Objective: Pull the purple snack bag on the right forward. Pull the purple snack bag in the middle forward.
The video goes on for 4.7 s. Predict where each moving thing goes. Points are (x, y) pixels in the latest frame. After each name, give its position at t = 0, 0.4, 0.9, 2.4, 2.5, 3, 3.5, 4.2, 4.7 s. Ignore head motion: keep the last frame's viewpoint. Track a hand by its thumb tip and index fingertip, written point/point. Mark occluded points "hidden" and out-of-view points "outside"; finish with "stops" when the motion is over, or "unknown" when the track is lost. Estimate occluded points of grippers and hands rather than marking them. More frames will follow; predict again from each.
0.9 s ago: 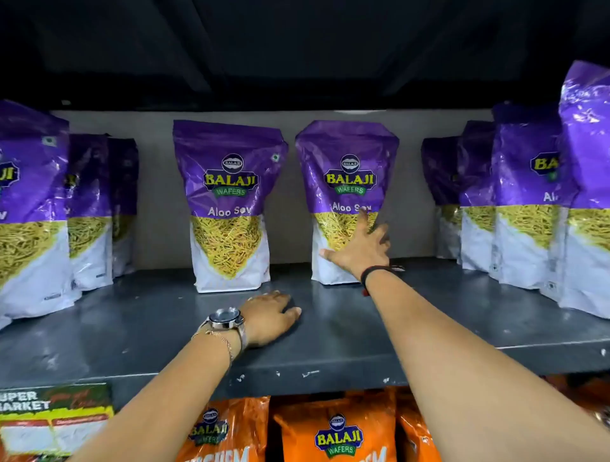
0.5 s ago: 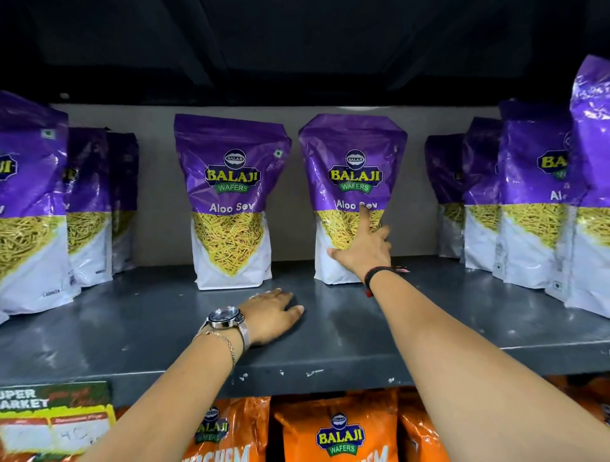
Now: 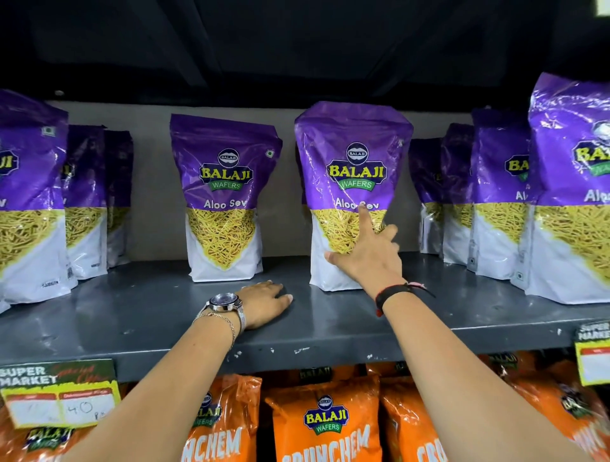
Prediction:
purple Aloo Sev snack bag: (353, 195) (371, 196) (385, 195) (379, 198) stops
purple Aloo Sev snack bag: (225, 198) (225, 198) (225, 198) (222, 199) (222, 199) (224, 198) (207, 199) (190, 200) (165, 202)
left hand: (293, 294)/(285, 282) (293, 292)/(283, 286) (294, 292)/(286, 287) (166, 295)/(158, 300) (166, 295)/(157, 300) (164, 294)/(157, 290) (153, 299)/(150, 293) stops
right hand: (327, 252)/(363, 203) (339, 262)/(384, 202) (347, 274)/(398, 203) (189, 245)/(242, 196) (190, 245)/(242, 196) (188, 247)/(229, 197) (161, 266)/(215, 195) (126, 281)/(196, 192) (88, 286)/(180, 176)

